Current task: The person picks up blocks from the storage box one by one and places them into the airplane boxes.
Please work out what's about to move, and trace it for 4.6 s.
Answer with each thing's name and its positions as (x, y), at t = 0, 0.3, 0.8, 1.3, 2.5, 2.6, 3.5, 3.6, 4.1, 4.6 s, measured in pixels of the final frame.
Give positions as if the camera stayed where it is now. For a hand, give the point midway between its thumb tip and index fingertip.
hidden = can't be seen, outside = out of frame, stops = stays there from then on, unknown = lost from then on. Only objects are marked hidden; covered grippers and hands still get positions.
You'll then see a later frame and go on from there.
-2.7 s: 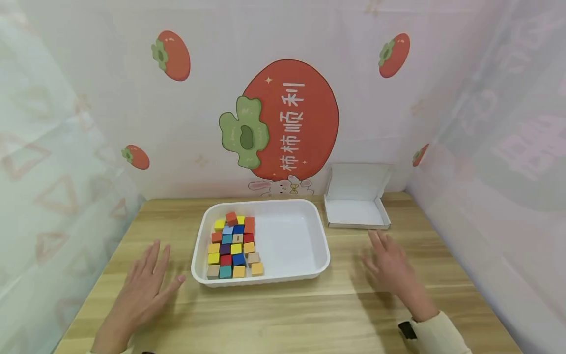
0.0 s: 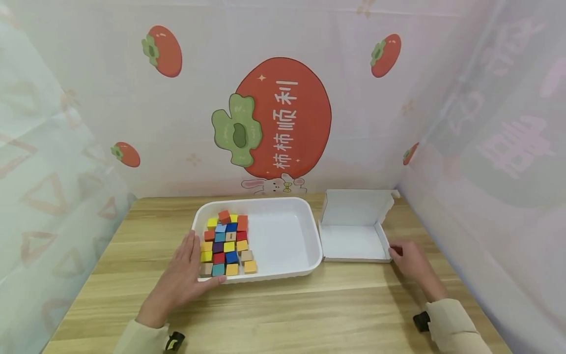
orange-yellow block: (250, 266) (250, 266) (250, 266) (250, 266) (251, 265) (252, 265) (298, 237) (306, 232) (333, 227) (331, 233)
right hand: (390, 251) (392, 254) (365, 236) (295, 245) (252, 269) (253, 268) (302, 240) (310, 236) (336, 232) (334, 236)

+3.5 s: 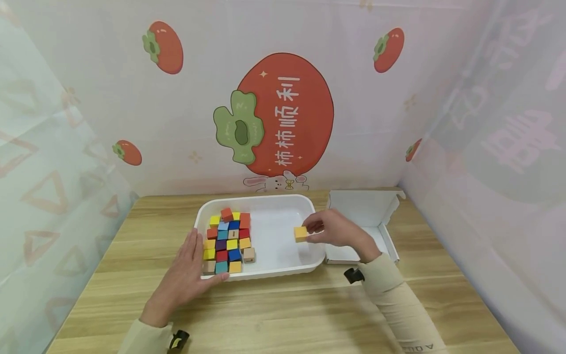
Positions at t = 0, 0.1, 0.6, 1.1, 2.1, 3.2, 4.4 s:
orange-yellow block: (301, 234) (309, 230) (336, 225) (334, 231) (329, 228) hidden (329, 226)
right hand: (305, 238) (313, 234) (339, 229) (337, 233) (333, 230) (298, 239) (250, 257)

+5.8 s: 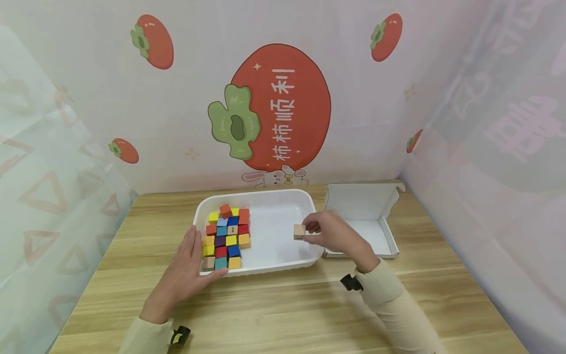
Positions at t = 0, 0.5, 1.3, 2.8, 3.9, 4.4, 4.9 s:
plain wooden block: (300, 231) (330, 222) (341, 223) hidden (337, 220) stops
right hand: (303, 237) (334, 228) (344, 228) (320, 226) (244, 244) stops

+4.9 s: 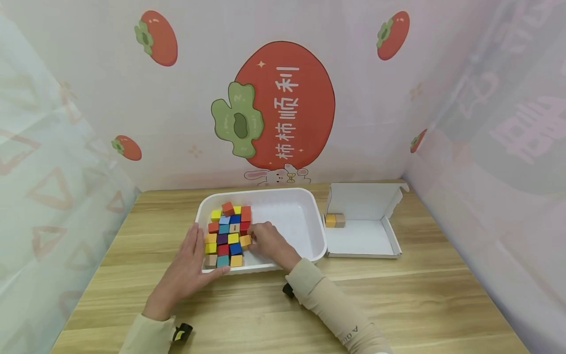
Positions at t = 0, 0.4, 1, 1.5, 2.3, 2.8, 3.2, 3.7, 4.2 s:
orange-yellow block: (246, 241) (249, 242) (273, 234) (312, 222) (339, 227) (332, 230) stops
right hand: (246, 245) (250, 245) (274, 238) (314, 227) (342, 231) (335, 233) (335, 231) (337, 225) (314, 225)

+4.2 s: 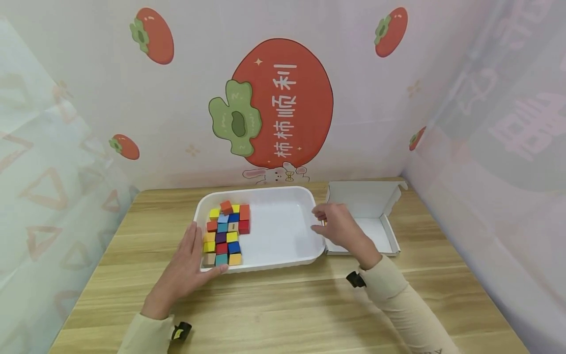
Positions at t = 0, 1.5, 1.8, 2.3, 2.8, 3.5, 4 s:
orange-yellow block: (235, 259) (235, 259) (235, 260) (240, 257) (260, 247) (320, 221) (346, 228)
right hand: (313, 223) (239, 262) (238, 263) (242, 261) (263, 250) (325, 225) (351, 230)

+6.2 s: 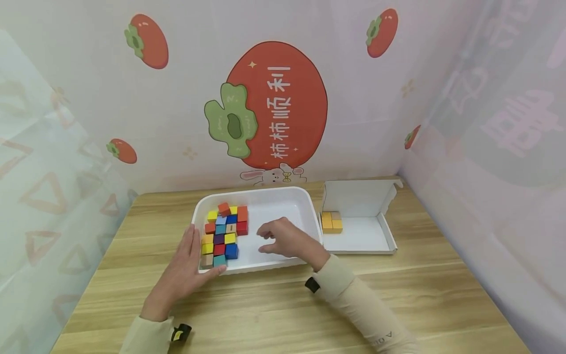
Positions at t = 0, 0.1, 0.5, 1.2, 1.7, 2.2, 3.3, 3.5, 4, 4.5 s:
blue block: (232, 252) (232, 252) (232, 252) (232, 250) (246, 243) (271, 233) (332, 230) (331, 234) stops
right hand: (257, 246) (251, 249) (236, 252) (233, 253) (247, 245) (273, 236) (336, 232) (335, 236) stops

